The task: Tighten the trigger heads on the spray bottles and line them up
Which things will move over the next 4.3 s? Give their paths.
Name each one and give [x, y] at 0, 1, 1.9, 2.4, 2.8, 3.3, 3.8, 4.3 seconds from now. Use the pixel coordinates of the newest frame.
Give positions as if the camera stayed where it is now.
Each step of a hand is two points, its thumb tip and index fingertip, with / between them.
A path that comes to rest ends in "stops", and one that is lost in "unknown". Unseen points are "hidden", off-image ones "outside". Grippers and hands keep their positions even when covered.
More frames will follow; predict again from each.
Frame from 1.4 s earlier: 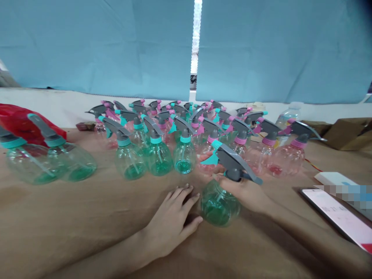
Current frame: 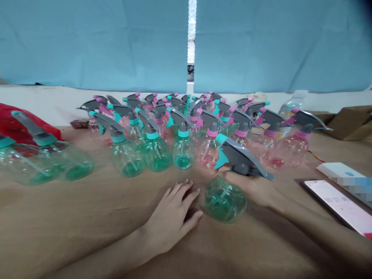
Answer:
right hand: [222, 174]/[226, 179] [220, 177]/[213, 167] [219, 173]/[219, 166] unknown

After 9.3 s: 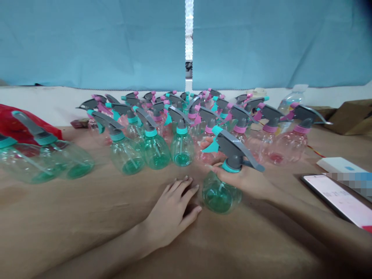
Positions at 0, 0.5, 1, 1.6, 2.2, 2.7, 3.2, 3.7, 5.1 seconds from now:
green spray bottle with grey trigger head: [224, 184] [224, 184] [224, 184] [188, 193] [71, 214] [92, 168] [97, 158] [96, 154] [96, 154]
green spray bottle with grey trigger head: [124, 150] [124, 150] [124, 150] [124, 150] [124, 150] [122, 158] [121, 160] [129, 192] [219, 191]
left hand: [198, 208]/[199, 187] [198, 208]/[199, 188] [198, 208]/[200, 187] [187, 226]/[176, 187] [68, 234]/[50, 202] [90, 177]/[71, 157] [97, 166]/[78, 144] [119, 225]/[107, 184] [205, 229]/[195, 188]
right hand: [212, 166]/[215, 166] [216, 168]/[217, 169] [213, 166]/[209, 170] [167, 181]/[163, 173] [20, 263]/[32, 188] [94, 134]/[103, 119] [93, 135]/[102, 125] [78, 171]/[94, 156] [204, 165]/[201, 165]

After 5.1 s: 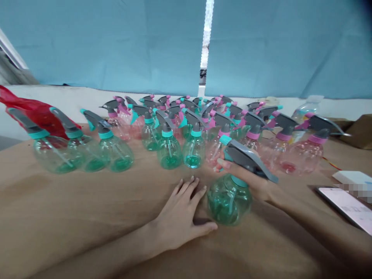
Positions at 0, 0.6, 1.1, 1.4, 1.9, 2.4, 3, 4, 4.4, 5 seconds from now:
left hand: [216, 230]/[206, 189] [212, 220]/[205, 190] stops
right hand: [221, 165]/[218, 165] [215, 166]/[212, 160] [215, 168]/[211, 159] [217, 169]/[212, 163] [218, 170]/[209, 152] unknown

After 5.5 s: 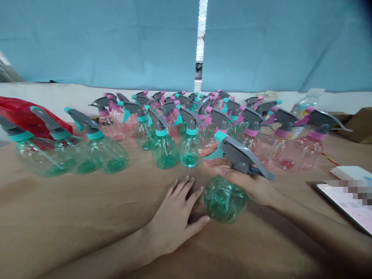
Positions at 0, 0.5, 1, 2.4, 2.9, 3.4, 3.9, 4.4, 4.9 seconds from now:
right hand: [216, 170]/[206, 148] [215, 168]/[208, 155] [216, 168]/[209, 156] [216, 170]/[211, 160] [217, 168]/[214, 163] [207, 170]/[203, 150] [213, 172]/[206, 178] [213, 171]/[202, 167] [216, 174]/[211, 173]

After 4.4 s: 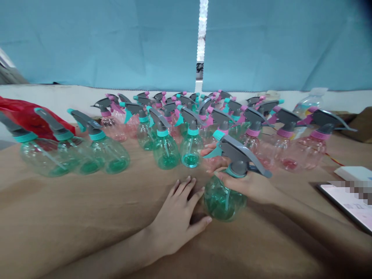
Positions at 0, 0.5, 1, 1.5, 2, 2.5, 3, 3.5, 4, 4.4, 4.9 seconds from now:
green spray bottle with grey trigger head: [227, 190] [228, 190] [231, 192] [227, 188] [226, 189] [175, 196] [130, 167] [133, 156] [134, 151] stops
left hand: [211, 221]/[205, 192] [210, 221]/[205, 193] [209, 219]/[204, 191] [208, 217]/[204, 192] [204, 217]/[201, 193] [150, 222]/[157, 200] [108, 213]/[117, 202] [106, 215]/[116, 207] [106, 214]/[115, 205] [106, 213]/[115, 203] [105, 211]/[113, 200]
right hand: [215, 171]/[204, 167] [218, 174]/[213, 173] [222, 177]/[209, 159] [214, 166]/[209, 154] [226, 201]/[229, 165] [169, 208]/[180, 171] [115, 174]/[139, 143] [123, 160]/[142, 145] [126, 155]/[142, 137] [152, 150]/[158, 145] [154, 147]/[171, 138]

